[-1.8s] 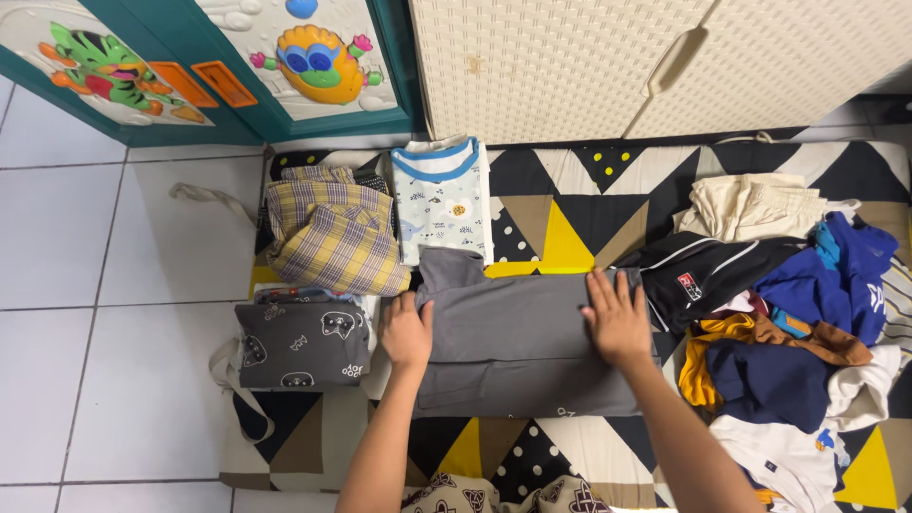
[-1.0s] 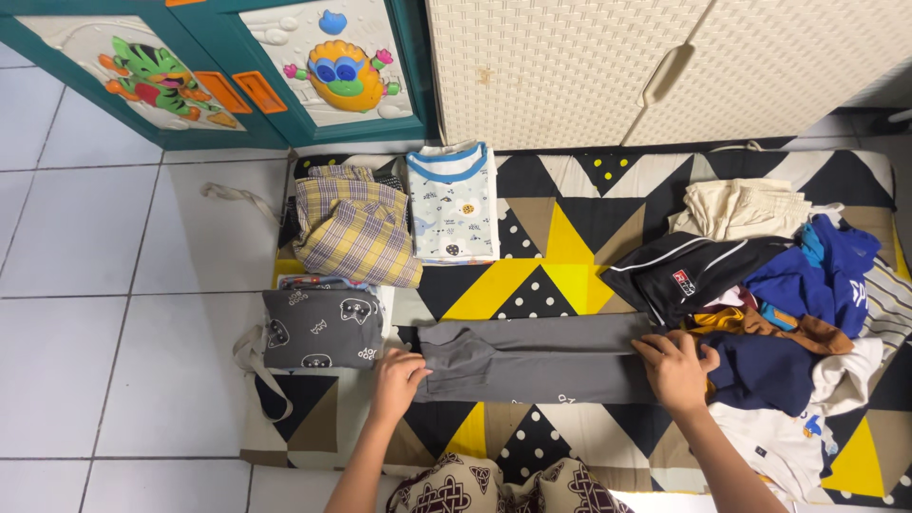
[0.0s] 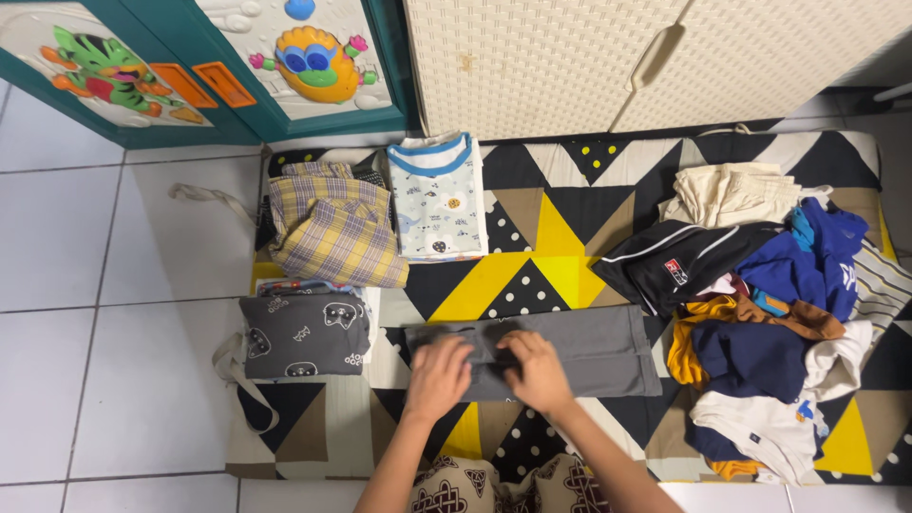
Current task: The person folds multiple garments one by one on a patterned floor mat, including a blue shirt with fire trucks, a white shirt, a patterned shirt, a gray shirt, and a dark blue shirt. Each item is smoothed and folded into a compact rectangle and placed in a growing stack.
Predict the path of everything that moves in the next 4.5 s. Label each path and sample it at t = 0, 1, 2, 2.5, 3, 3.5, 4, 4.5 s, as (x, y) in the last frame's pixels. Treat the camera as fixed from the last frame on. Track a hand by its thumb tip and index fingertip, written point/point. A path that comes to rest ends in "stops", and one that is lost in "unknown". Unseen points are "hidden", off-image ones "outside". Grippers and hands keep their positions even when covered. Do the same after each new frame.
gray raccoon-print shirt: (533, 355) (544, 359) (488, 361) (459, 366) (462, 360) (444, 355) (456, 358) (429, 197)
left hand: (467, 366)/(466, 347) (504, 394)/(506, 352) (475, 334)/(499, 327) (420, 356)/(411, 338) (469, 357)/(441, 323) (424, 347)/(447, 358) (438, 369)/(449, 333) (403, 238)/(378, 200)
right hand: (513, 372)/(505, 346) (516, 366)/(514, 330) (522, 363)/(523, 343) (493, 375)/(486, 358) (482, 362)/(494, 325) (472, 376)/(473, 357) (496, 357)/(492, 340) (468, 245)/(476, 222)

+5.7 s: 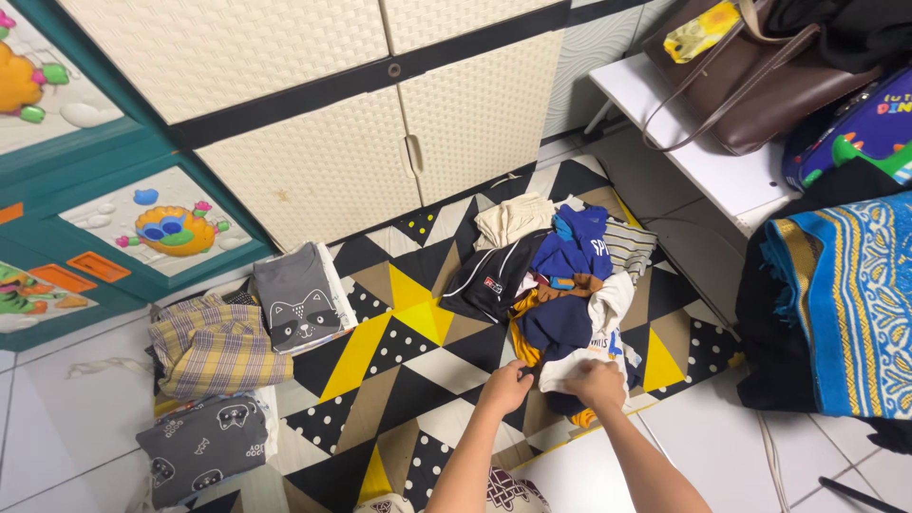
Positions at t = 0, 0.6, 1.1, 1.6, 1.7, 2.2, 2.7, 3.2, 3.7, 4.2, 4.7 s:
white summer dinosaur shirt: (581, 373) (608, 325) (451, 312) (338, 379) (335, 384) (326, 481) (337, 454) (340, 448) (464, 378) (398, 355) (380, 359)
left hand: (530, 377)/(521, 362) (530, 374)/(522, 359) (424, 312)/(420, 310) (295, 340)/(312, 327) (280, 351)/(298, 345) (228, 414)/(220, 414) (165, 441)/(157, 426) (191, 438)/(192, 424) (367, 422)/(366, 407) (337, 416)/(342, 427) (301, 481)/(308, 445)
right hand: (575, 379)/(586, 369) (568, 327)/(574, 324) (472, 264)/(469, 254) (392, 355)/(389, 354) (408, 339)/(407, 339) (400, 435)/(402, 363) (473, 335)/(460, 318) (479, 335)/(472, 316) (544, 265)/(540, 256) (337, 283)/(352, 255) (432, 406)/(409, 391)

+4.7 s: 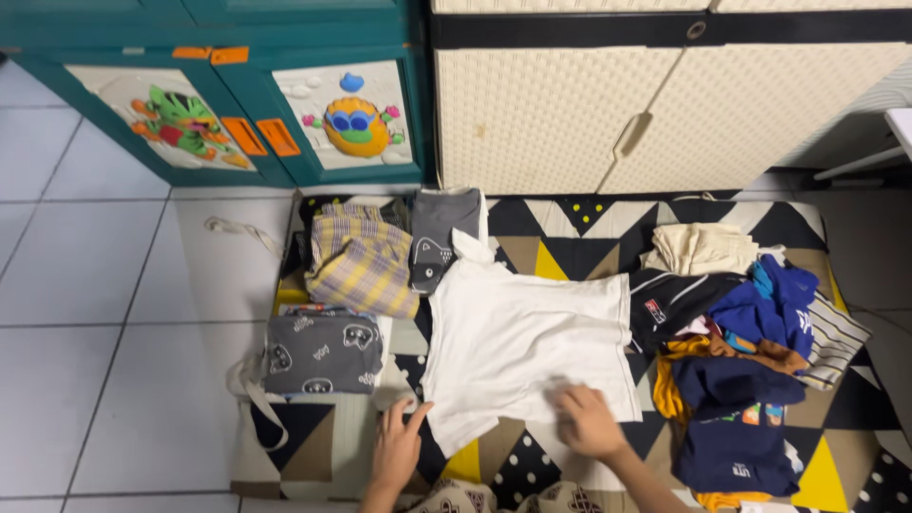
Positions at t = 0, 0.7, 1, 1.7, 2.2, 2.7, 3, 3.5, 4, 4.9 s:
white summer dinosaur shirt: (524, 346) (524, 384) (529, 366) (556, 249) (521, 339) (523, 366) stops
left hand: (411, 434)/(428, 403) (421, 463)/(440, 457) (434, 384)/(428, 382) (421, 204)/(421, 206) (420, 385)/(417, 383) (424, 430)/(418, 425) (438, 438)/(412, 402) (473, 417)/(438, 378) (459, 364)/(460, 370) (442, 403)/(431, 397)
right hand: (568, 419)/(548, 394) (634, 460)/(627, 446) (633, 391)/(633, 389) (723, 230)/(720, 230) (633, 382)/(626, 378) (623, 417)/(623, 404) (592, 410)/(598, 378) (577, 409)/(595, 374) (501, 368)/(504, 364) (492, 419)/(482, 400)

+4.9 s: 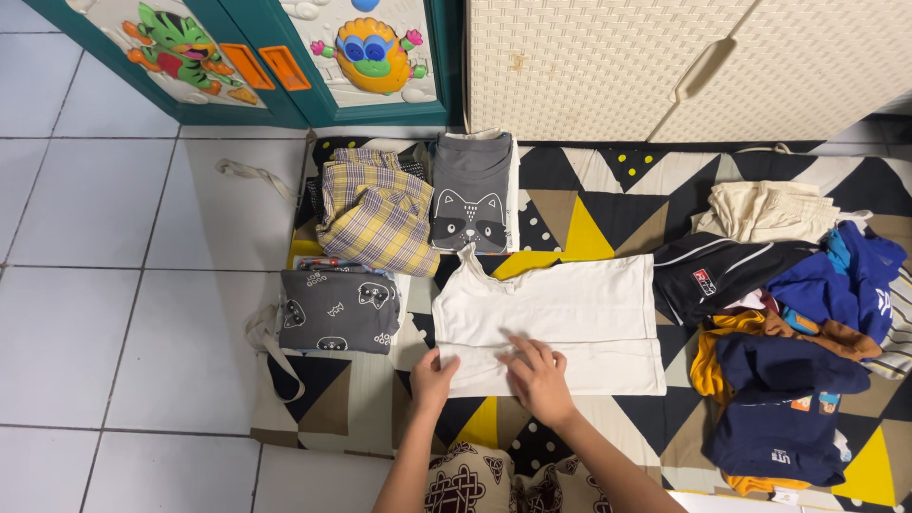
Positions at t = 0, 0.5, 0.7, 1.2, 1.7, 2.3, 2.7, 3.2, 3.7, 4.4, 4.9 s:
white summer dinosaur shirt: (547, 328) (544, 326) (541, 327) (537, 330) (548, 355) (549, 351) (544, 352) (541, 353) (511, 354) (480, 363) (482, 358)
left hand: (459, 357)/(449, 350) (462, 367)/(415, 332) (460, 324)/(423, 289) (454, 263)/(446, 263) (452, 384)/(443, 385) (451, 350)/(440, 340) (498, 360)/(490, 324) (512, 367)/(514, 327) (513, 343)/(532, 335) (448, 369)/(434, 353) (478, 350)/(446, 319)
right hand: (510, 379)/(500, 359) (572, 357)/(584, 320) (603, 321)/(623, 293) (612, 289)/(608, 278) (647, 355)/(639, 340) (495, 349)/(507, 343) (531, 344)/(532, 315) (627, 339)/(667, 325) (561, 346)/(577, 328) (493, 357)/(506, 323) (497, 349)/(518, 316)

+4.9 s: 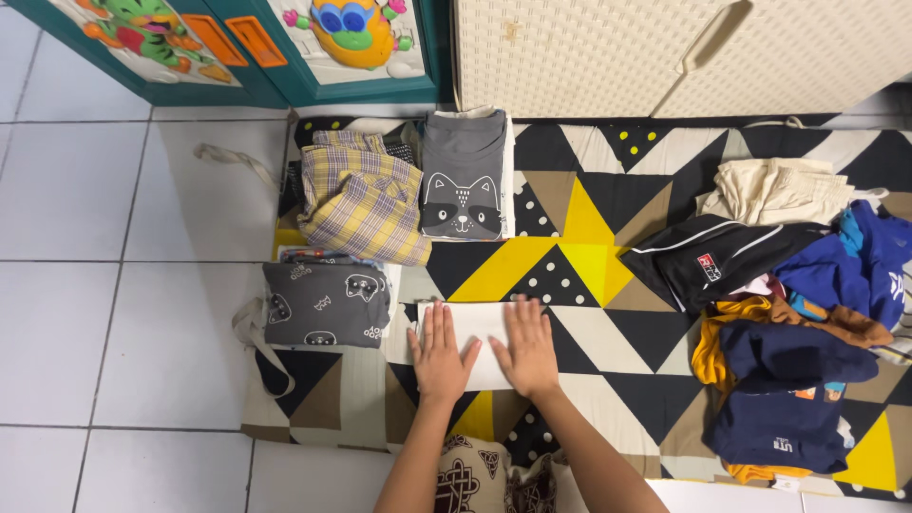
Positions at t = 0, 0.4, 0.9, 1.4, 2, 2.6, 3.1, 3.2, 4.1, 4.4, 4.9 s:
white summer dinosaur shirt: (482, 345) (493, 333) (542, 313) (539, 316) (463, 163) (466, 176) stops
navy printed T-shirt: (785, 395) (785, 395) (785, 395) (785, 395) (785, 395) (785, 395) (806, 404) (834, 414) (557, 383) (576, 426) (639, 450)
left hand: (477, 338)/(444, 306) (479, 310)/(478, 315) (506, 333)/(500, 311) (513, 325)/(503, 315) (438, 203)/(412, 167) (558, 303)/(555, 281) (683, 389)/(678, 361) (674, 384)/(669, 357) (444, 230)/(446, 203) (521, 347)/(457, 235) (693, 430)/(633, 336)
right hand: (497, 336)/(517, 302) (516, 321)/(515, 308) (516, 377)/(515, 347) (558, 339)/(584, 328) (505, 207)/(516, 184) (547, 300)/(548, 293) (759, 353)/(770, 345) (789, 345)/(801, 340) (742, 435)/(779, 416) (804, 404)/(733, 379) (855, 341)/(772, 322)

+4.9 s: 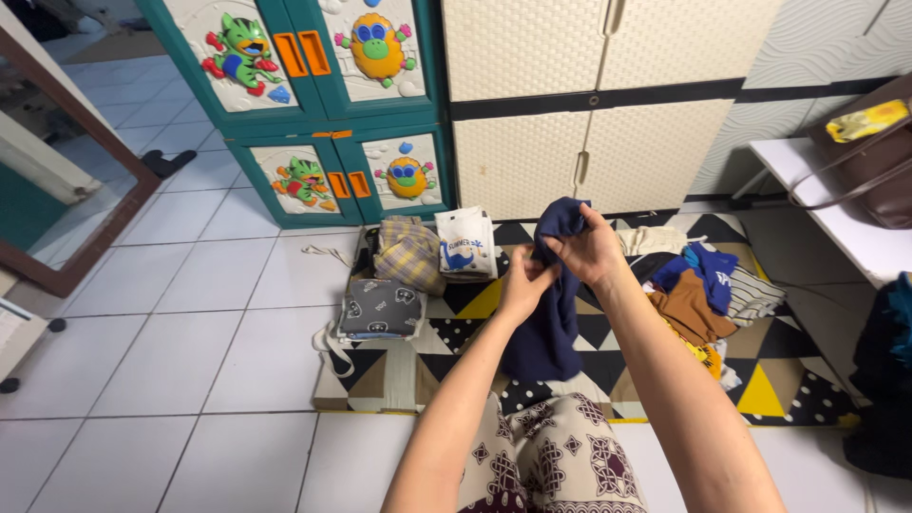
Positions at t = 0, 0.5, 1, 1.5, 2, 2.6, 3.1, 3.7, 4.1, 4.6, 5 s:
navy printed T-shirt: (549, 299) (559, 258) (538, 298) (533, 298) (534, 274) (524, 183) (517, 313) (521, 318) (522, 324) stops
left hand: (560, 270)/(537, 248) (495, 268)/(491, 264) (470, 303)/(472, 268) (421, 273)/(417, 251) (418, 232)/(412, 227) (429, 166)/(401, 148) (436, 362)/(443, 347) (449, 330)/(449, 324) (445, 330)/(435, 334) (446, 349)/(438, 339) (491, 345)/(483, 322)
right hand: (582, 205)/(561, 207) (641, 198)/(617, 197) (634, 262)/(618, 260) (644, 258)/(637, 254) (653, 246)/(642, 228) (644, 203)/(652, 196) (594, 349)/(600, 346) (594, 323)/(598, 327) (587, 329)/(602, 323) (602, 353)/(617, 343) (531, 342)/(530, 325)

